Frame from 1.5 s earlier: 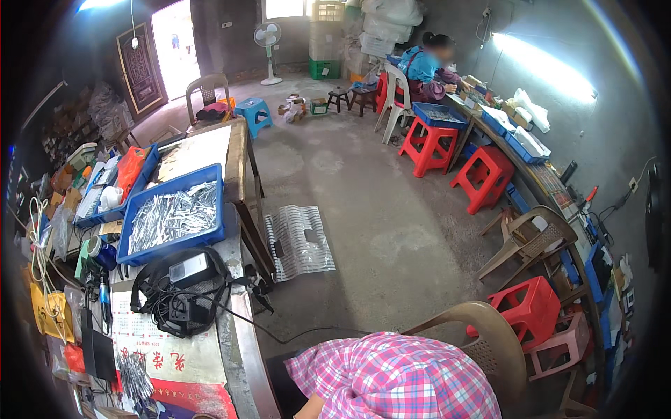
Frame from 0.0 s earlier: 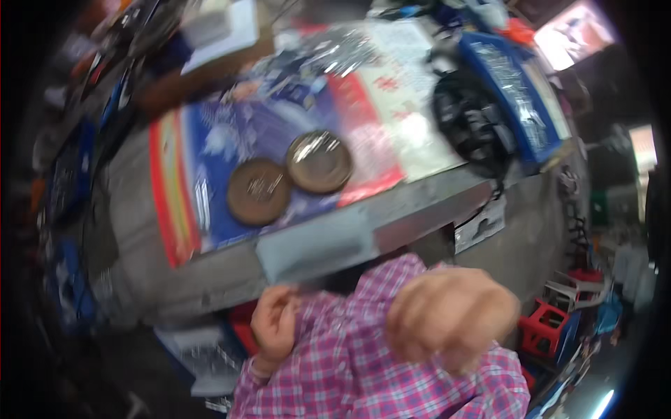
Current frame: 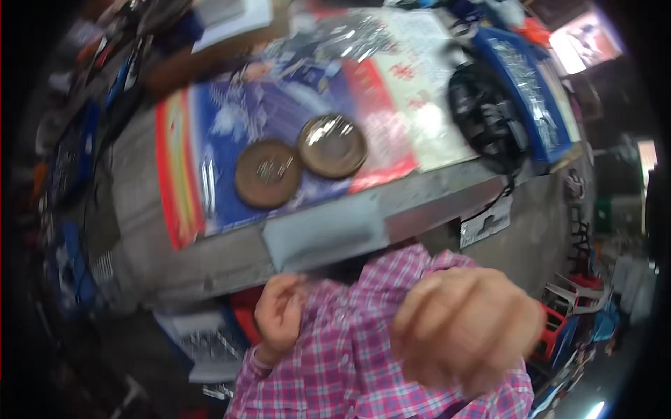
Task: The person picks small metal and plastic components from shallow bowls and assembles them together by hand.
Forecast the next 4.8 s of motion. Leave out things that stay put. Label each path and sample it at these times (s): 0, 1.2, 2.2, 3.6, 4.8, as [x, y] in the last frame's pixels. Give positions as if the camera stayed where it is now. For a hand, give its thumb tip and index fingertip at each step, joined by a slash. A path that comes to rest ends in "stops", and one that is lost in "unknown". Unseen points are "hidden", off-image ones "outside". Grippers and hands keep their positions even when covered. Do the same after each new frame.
thin metal strip: hidden hidden hidden [292, 220] [289, 284]
left hand: [295, 296]/[293, 279] [303, 297]/[311, 285] [370, 48]/[365, 42] [295, 234]/[293, 216] [292, 294]/[287, 278]
right hand: [486, 381]/[457, 386] [452, 281]/[446, 276] [375, 232]/[380, 225] [386, 211]/[385, 206] [282, 158]/[280, 152]

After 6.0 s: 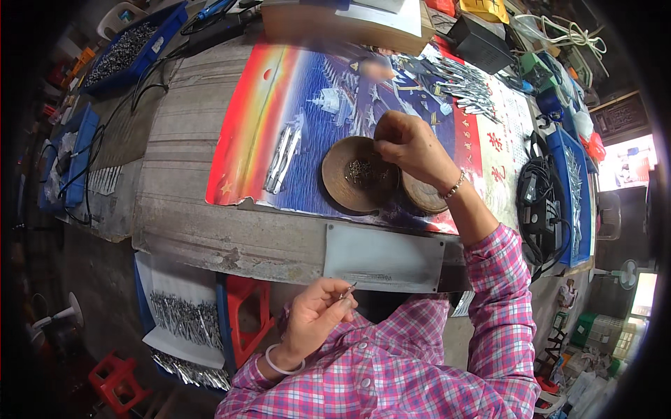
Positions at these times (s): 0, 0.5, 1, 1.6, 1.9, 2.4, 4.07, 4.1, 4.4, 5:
thin metal strip: [347, 291] [346, 290] [353, 288] [370, 295] [393, 292] [394, 289] hidden hidden hidden hidden
tiny metal pin: hidden hidden [370, 180] [394, 249] [398, 281] [394, 284] hidden hidden hidden hidden
left hand: [344, 302]/[347, 289] [342, 302]/[346, 286] [350, 298]/[354, 286] [364, 300]/[365, 288] [377, 293]/[386, 291] [383, 299]/[389, 289] [365, 254]/[362, 244] [367, 256]/[364, 246] [369, 255]/[364, 239] [362, 254]/[357, 233]
right hand: [382, 145]/[382, 140] [375, 149]/[372, 141] [377, 181]/[375, 171] [399, 251]/[401, 251] [405, 269]/[400, 275] [400, 284]/[399, 285] [423, 250]/[424, 250] stops

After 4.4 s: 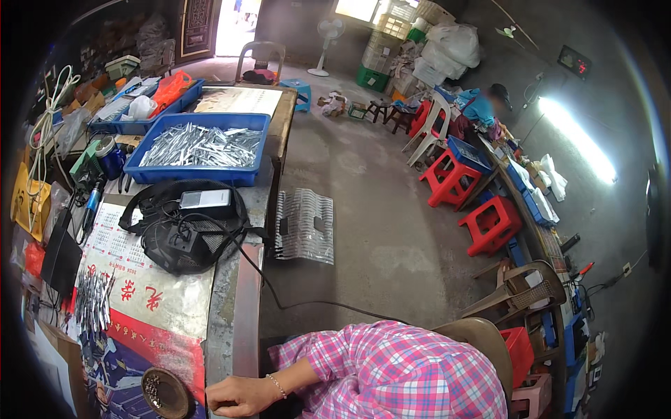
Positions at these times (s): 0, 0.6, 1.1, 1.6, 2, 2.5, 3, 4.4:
right hand: [220, 413]/[220, 408] [220, 413]/[220, 408] [219, 413]/[220, 408] [223, 415]/[223, 410] [228, 405]/[224, 400] [231, 392]/[232, 391] [230, 388]/[231, 386] [230, 396]/[230, 392]

